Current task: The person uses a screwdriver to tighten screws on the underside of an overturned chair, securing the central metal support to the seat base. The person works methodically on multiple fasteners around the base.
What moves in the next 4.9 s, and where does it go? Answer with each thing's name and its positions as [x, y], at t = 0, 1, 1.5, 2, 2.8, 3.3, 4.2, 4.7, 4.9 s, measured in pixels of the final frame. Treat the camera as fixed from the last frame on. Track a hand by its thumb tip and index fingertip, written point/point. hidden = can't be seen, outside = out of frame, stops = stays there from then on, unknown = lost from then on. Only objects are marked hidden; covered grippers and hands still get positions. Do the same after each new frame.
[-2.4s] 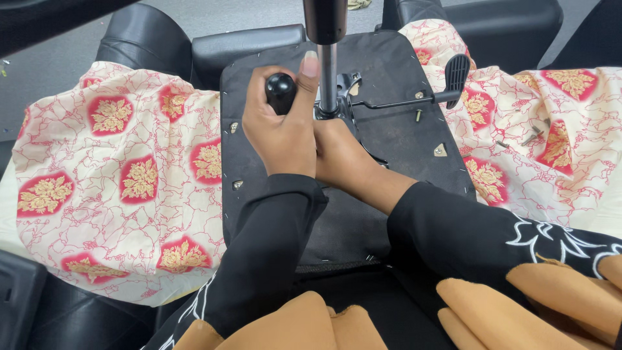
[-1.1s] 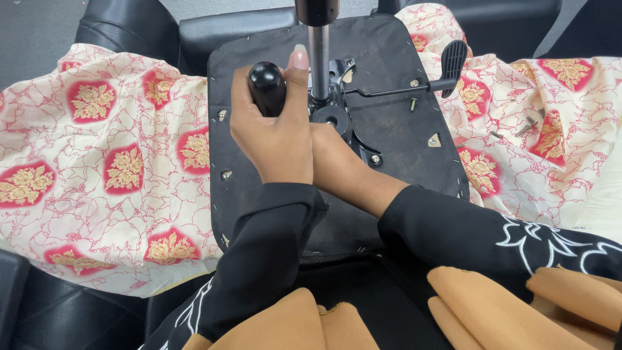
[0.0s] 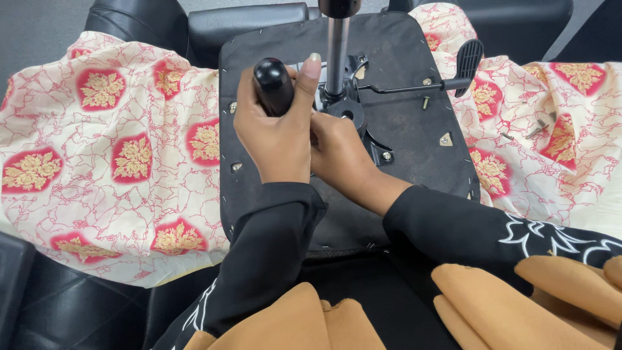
black-handled screwdriver: [275, 89] [291, 80] [296, 84] [290, 81] [303, 85] [296, 82] [283, 82] [292, 83] [290, 83]
left hand: [312, 64]/[290, 83] [332, 85]/[309, 100] [335, 61]/[311, 88] [325, 54]/[305, 87] [333, 76]/[322, 97] [329, 76]/[315, 95] [312, 64]/[306, 79] [336, 86]/[308, 107] [331, 81]/[309, 101]
right hand: [291, 142]/[292, 126] [300, 139]/[302, 131] [296, 149]/[303, 138] [300, 145]/[305, 134] [302, 148]/[309, 137] [300, 144]/[305, 135] [293, 149]/[301, 135] [303, 139]/[308, 134] [300, 141]/[304, 134]

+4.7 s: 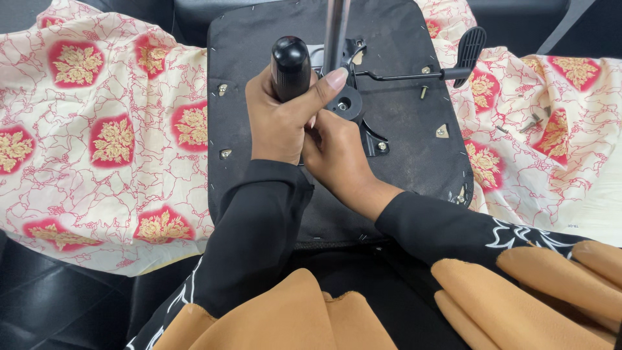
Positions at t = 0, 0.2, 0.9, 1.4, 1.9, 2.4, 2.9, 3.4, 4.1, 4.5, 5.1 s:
black-handled screwdriver: [292, 73] [290, 72] [287, 75] [304, 80] [291, 69] [297, 79] [324, 92] [323, 93] [330, 81] [330, 83] [321, 88]
left hand: [339, 77]/[309, 99] [334, 72]/[310, 92] [320, 45]/[310, 76] [349, 82]/[319, 101] [334, 57]/[310, 60] [332, 49]/[323, 70] [361, 81]/[350, 90] [362, 87]/[354, 86] [231, 86]/[270, 98] [219, 128]/[250, 139] [235, 131]/[263, 142]
right hand: [300, 131]/[306, 127] [298, 134]/[302, 126] [300, 142]/[299, 132] [301, 139]/[307, 131] [297, 138]/[300, 124] [302, 149]/[301, 140] [301, 151]/[305, 144] [302, 152]/[309, 151] [299, 132]/[306, 127] [299, 132]/[303, 130] [295, 140]/[301, 138]

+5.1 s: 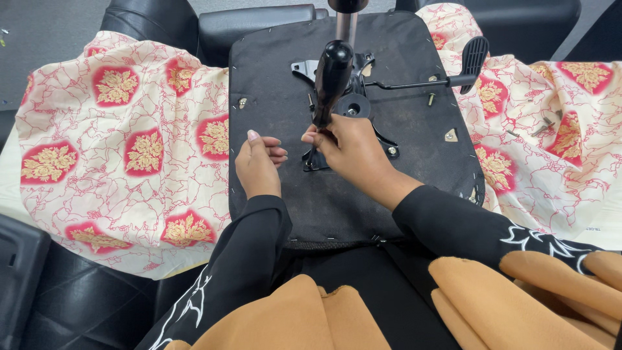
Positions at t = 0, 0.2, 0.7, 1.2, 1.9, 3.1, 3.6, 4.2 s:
black-handled screwdriver: [329, 87] [325, 90] [305, 93] [294, 82] [303, 79] [298, 77] [305, 74] [295, 67]
left hand: [250, 132]/[276, 143] [251, 132]/[277, 143] [258, 118]/[279, 124] [328, 62]/[315, 72] [345, 76]/[323, 95] [330, 50]/[320, 73] [345, 87]/[317, 97] [334, 55]/[316, 70]

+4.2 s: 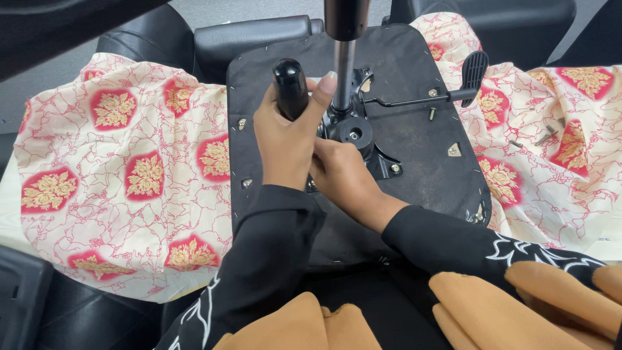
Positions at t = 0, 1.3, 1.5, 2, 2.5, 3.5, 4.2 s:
black-handled screwdriver: [291, 91] [321, 108] [349, 120] [494, 126] [464, 137] [398, 128] [398, 109]
left hand: [330, 81]/[313, 95] [359, 94]/[344, 109] [388, 132]/[353, 111] [321, 175]/[305, 154] [308, 181]/[310, 157] stops
right hand: [305, 158]/[305, 153] [309, 175]/[309, 164] [325, 181]/[324, 169] [436, 150]/[421, 162] [446, 157]/[432, 169] [406, 159]/[414, 162] [393, 147]/[399, 126]

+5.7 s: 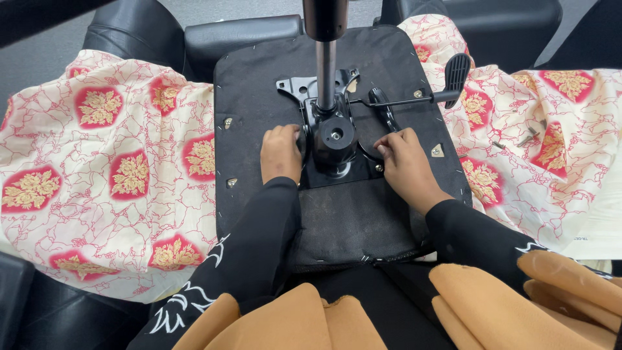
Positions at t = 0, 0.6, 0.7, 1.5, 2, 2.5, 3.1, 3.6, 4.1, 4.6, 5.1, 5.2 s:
left hand: [294, 131]/[296, 128] [270, 78]/[273, 70] [271, 81]/[274, 73] [282, 75]/[274, 64] [280, 73]/[277, 70] [280, 78]/[282, 66] [280, 77]/[277, 78] [281, 78]/[278, 76] [282, 78]/[284, 68] [279, 79]/[277, 76] [279, 78]/[281, 74] [279, 76]/[281, 71]

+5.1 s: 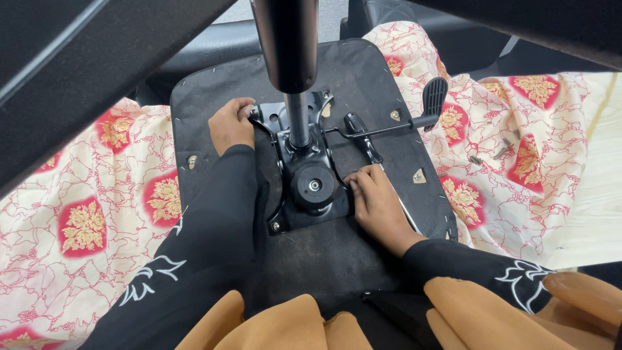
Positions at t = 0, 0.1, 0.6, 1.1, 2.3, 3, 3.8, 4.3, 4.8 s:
left hand: [246, 106]/[249, 101] [246, 103]/[249, 97] [245, 102]/[243, 97] [250, 99]/[252, 94] [250, 102]/[252, 99] [251, 100]/[251, 96] [257, 98]/[253, 99] stops

